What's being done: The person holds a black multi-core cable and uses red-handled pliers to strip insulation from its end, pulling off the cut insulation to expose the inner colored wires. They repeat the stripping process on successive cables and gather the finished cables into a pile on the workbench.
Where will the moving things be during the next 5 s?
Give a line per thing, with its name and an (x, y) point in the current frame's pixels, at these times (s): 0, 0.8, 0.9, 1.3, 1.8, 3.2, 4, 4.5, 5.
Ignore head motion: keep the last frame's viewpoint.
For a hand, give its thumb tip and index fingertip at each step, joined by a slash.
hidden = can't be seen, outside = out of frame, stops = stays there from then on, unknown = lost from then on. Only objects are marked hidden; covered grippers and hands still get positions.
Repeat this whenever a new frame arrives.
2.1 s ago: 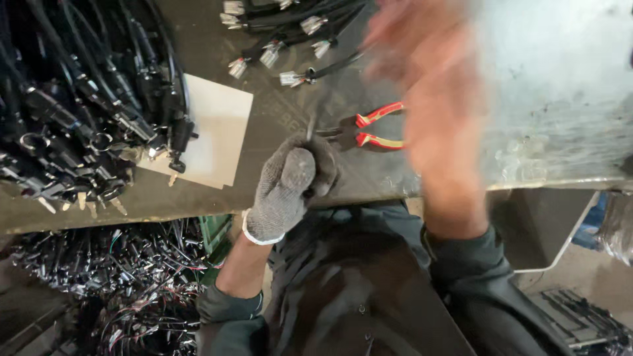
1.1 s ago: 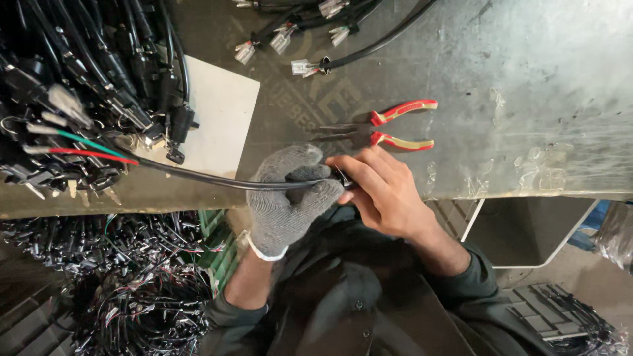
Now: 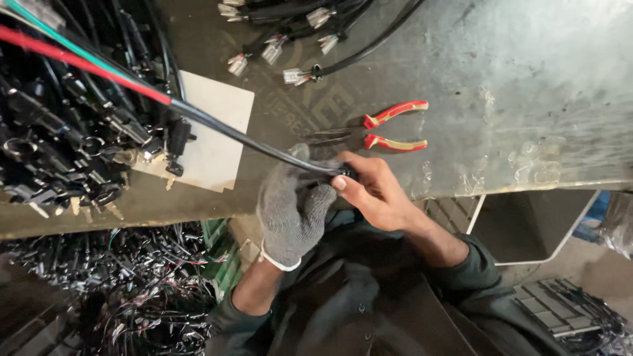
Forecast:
red and yellow pliers: (372, 132) (372, 132) (372, 132) (371, 131) (361, 162) (364, 183) (355, 192) (382, 125) (382, 125)
black cable with key switch: (213, 124) (317, 99) (303, 89) (247, 73) (415, 94) (405, 91) (446, 127) hidden hidden
left hand: (328, 187)/(309, 160) (337, 194)/(341, 189) (334, 178)/(340, 159) (288, 166)/(295, 144) (318, 215)/(317, 156) (322, 193)/(308, 167) (346, 226)/(329, 166) (174, 140)/(70, 107) (367, 148)/(356, 106)
right hand: (337, 181)/(336, 184) (339, 199)/(326, 192) (352, 183)/(349, 156) (354, 158)/(375, 107) (348, 170)/(348, 150) (364, 189)/(367, 168) (323, 192)/(342, 171) (396, 51)/(402, 23) unknown

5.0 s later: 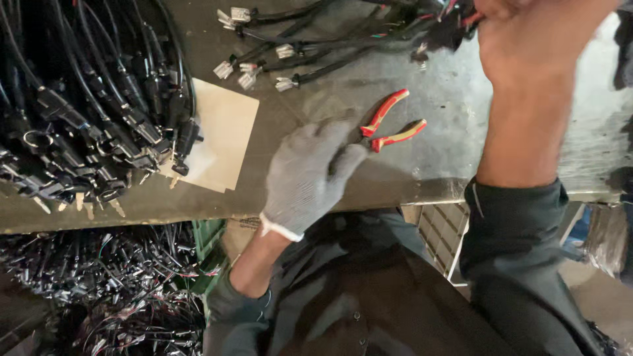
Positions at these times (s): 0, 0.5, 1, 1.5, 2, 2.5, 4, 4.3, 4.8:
black cable with key switch: hidden (486, 91) (315, 212) (440, 249) (294, 110) (239, 197) (289, 111) (271, 132) (318, 85)
left hand: (361, 154)/(351, 116) (376, 176)/(367, 142) (227, 201)/(263, 196) (413, 267)/(421, 247) (316, 163)/(325, 144) (330, 213)/(309, 177) (342, 190)/(344, 157) (349, 213)/(355, 182) (333, 168)/(340, 147)

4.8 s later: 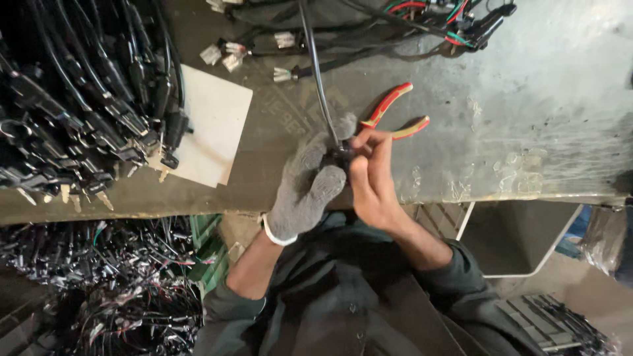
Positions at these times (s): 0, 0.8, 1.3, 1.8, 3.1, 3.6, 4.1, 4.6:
red and yellow pliers: (379, 125) (364, 168) (357, 175) (361, 187) (368, 119) (376, 119) stops
black cable with key switch: (316, 74) (423, 133) (374, 114) (386, 103) (112, 112) hidden hidden hidden
black cable with key switch: hidden hidden hidden hidden hidden (426, 98) (316, 265) (287, 166)
left hand: (330, 164)/(338, 142) (319, 204)/(327, 163) (339, 218)/(318, 158) (322, 201)/(309, 172) (165, 137)/(104, 102) (391, 178)/(367, 117) (347, 191)/(361, 181) (308, 189)/(322, 151)
right hand: (343, 169)/(354, 145) (346, 183)/(352, 156) (338, 179)/(348, 160) (346, 188)/(364, 175) (363, 136)/(383, 91) (434, 120)/(427, 122) (332, 261)/(321, 251) (350, 193)/(363, 166)

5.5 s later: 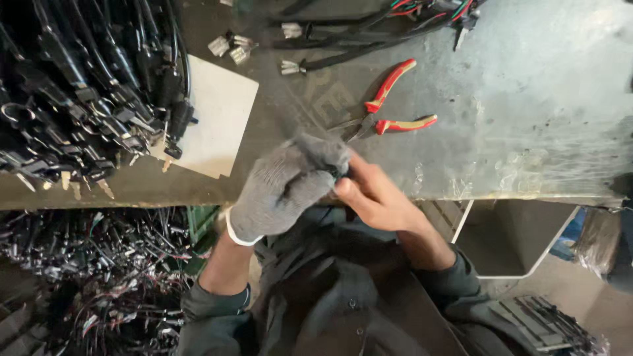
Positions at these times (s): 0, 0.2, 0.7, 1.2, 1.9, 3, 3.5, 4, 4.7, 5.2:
red and yellow pliers: (381, 114) (381, 114) (381, 114) (381, 114) (381, 114) (359, 173) (358, 176) (366, 182) (359, 188) (370, 123)
black cable with key switch: (307, 146) (229, 169) (219, 189) (222, 168) (308, 95) (414, 118) (387, 91) (420, 105) (447, 145) (102, 106)
left hand: (324, 175)/(334, 155) (320, 180)/(316, 161) (339, 195)/(318, 148) (339, 200)/(346, 165) (334, 174)/(341, 153) (320, 205)/(317, 156) (341, 213)/(318, 156) (332, 191)/(320, 160) (336, 228)/(352, 174) (150, 110)/(120, 80)
right hand: (342, 180)/(325, 148) (343, 186)/(337, 159) (347, 189)/(337, 161) (341, 191)/(329, 181) (344, 178)/(341, 151) (327, 183)/(354, 165) (346, 177)/(348, 161) (362, 185)/(365, 168) (328, 191)/(350, 173) (373, 104)/(394, 58)

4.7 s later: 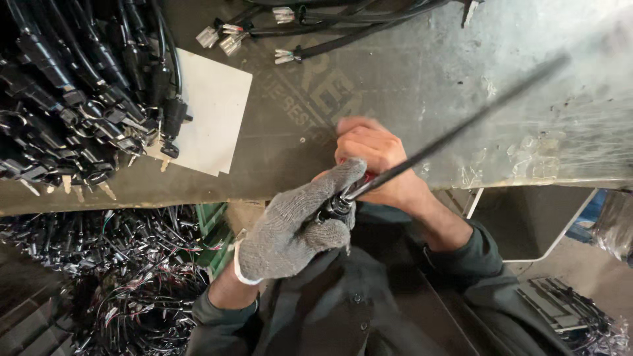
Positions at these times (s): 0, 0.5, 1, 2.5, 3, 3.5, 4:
red and yellow pliers: (362, 180) (371, 110) stops
black cable with key switch: (455, 132) (85, 109) hidden hidden hidden hidden hidden
black cable with key switch: hidden hidden hidden (444, 239) (268, 94) (211, 165) (285, 103)
left hand: (339, 223)/(354, 167) (135, 110)/(102, 79) (319, 141)/(309, 101) (417, 268)/(423, 253) (308, 178)/(311, 149) (328, 170)/(313, 153) (334, 177)/(329, 151)
right hand: (330, 184)/(352, 165) (375, 89)/(396, 38) outside outside/(537, 247) (329, 177)/(314, 134) (344, 173)/(341, 146) (351, 175)/(348, 149)

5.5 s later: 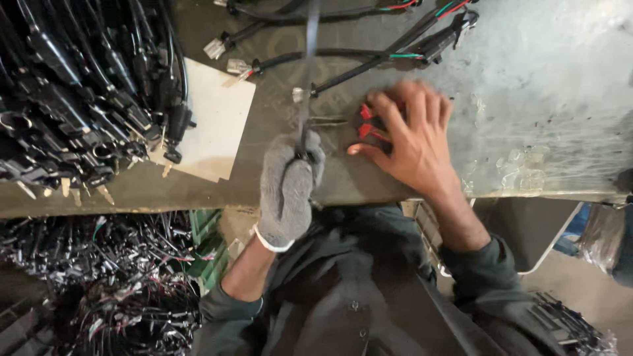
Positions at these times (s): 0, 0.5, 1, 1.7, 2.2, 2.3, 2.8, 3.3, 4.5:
red and yellow pliers: (368, 122) (361, 167) (360, 172) (370, 187) (360, 183) (366, 187) (354, 167) (369, 116) (369, 116)
black cable with key switch: (309, 69) (465, 140) (398, 125) (397, 113) (416, 171) (446, 176) (388, 122) hidden hidden
black cable with key switch: hidden hidden hidden hidden hidden hidden hidden (470, 34) (316, 205)
left hand: (303, 164)/(313, 145) (323, 204)/(324, 166) (344, 226)/(324, 163) (334, 200)/(323, 169) (348, 242)/(350, 178) (347, 239)/(351, 178) (321, 188)/(294, 146) (305, 181)/(281, 136) (246, 205)/(298, 196)
right hand: (353, 153)/(375, 98) (346, 183)/(354, 154) (337, 177)/(351, 159) (363, 190)/(375, 175) (326, 188)/(353, 173) (321, 190)/(353, 175) (352, 170)/(358, 153) (456, 25)/(450, 18) (313, 220)/(328, 210)

